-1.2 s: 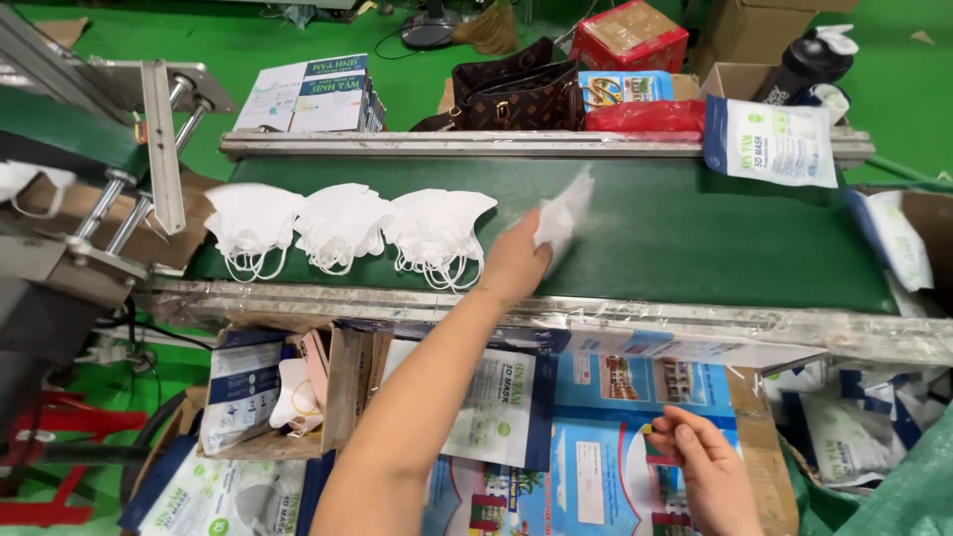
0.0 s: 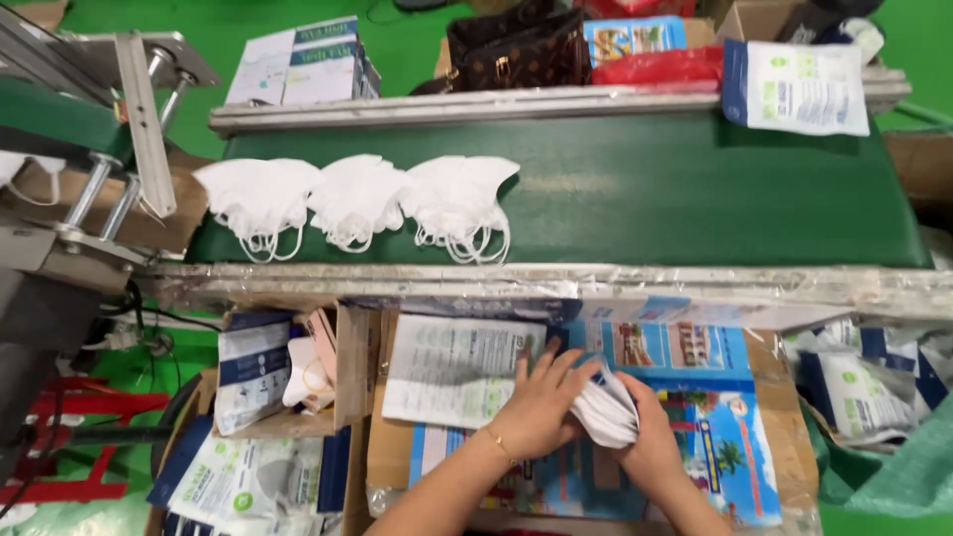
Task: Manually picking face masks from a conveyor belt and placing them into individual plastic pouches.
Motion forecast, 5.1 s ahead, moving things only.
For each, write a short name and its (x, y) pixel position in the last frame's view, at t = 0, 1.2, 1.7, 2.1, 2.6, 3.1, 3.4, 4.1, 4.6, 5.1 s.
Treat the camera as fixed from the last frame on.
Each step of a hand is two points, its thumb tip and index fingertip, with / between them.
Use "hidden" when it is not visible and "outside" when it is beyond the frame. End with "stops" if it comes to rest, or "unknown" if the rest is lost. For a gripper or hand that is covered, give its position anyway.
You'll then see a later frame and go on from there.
stack of white face masks: (605, 409) (754, 438) (639, 405) (624, 408) (610, 426) (628, 398) (612, 407) hidden hidden hidden
white and navy plastic mask pouch: (465, 372) (465, 372) (465, 372) (465, 372) (456, 376) (525, 379) (527, 393) (545, 477) (569, 478) (907, 232)
stack of white face masks: (457, 197) (457, 197) (457, 197) (457, 197) (457, 197) (457, 197) (457, 197) (457, 197) (457, 197) (550, 192)
left hand: (578, 420)/(596, 372) (558, 404)/(552, 378) (554, 395)/(549, 365) (555, 388)/(550, 363) (544, 369)/(534, 362) (578, 415)/(565, 413) (578, 403)/(567, 399) (579, 404)/(565, 401) (585, 427)/(574, 418) (592, 225)/(574, 165)
right hand: (605, 432)/(619, 383) (702, 405)/(695, 407) (657, 431)/(639, 382) (631, 430)/(626, 388) (626, 444)/(617, 413) (604, 406)/(614, 395) (595, 435)/(587, 423) (597, 448)/(598, 427) (613, 435)/(607, 427) (707, 398)/(692, 374)

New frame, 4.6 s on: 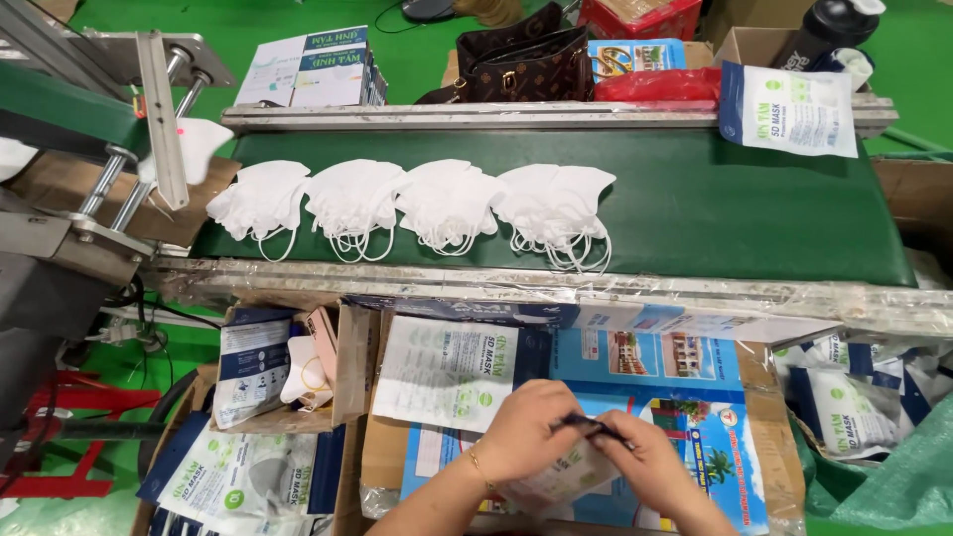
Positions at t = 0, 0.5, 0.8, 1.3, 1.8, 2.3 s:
white and navy plastic mask pouch: (566, 465) (882, 238) (882, 238) (882, 238) (882, 238) hidden
stack of white face masks: (551, 204) (552, 198) (603, 240) (596, 411) (600, 422) (775, 476)
left hand: (580, 426)/(570, 418) (591, 232)/(575, 173) (577, 270)/(581, 252) (568, 436)/(576, 349) (569, 446)/(602, 375) (529, 390)/(521, 355)
right hand: (606, 438)/(601, 430) (699, 403)/(685, 381) (681, 403)/(673, 375) (608, 435)/(617, 401) (585, 438)/(591, 405) (655, 439)/(644, 426)

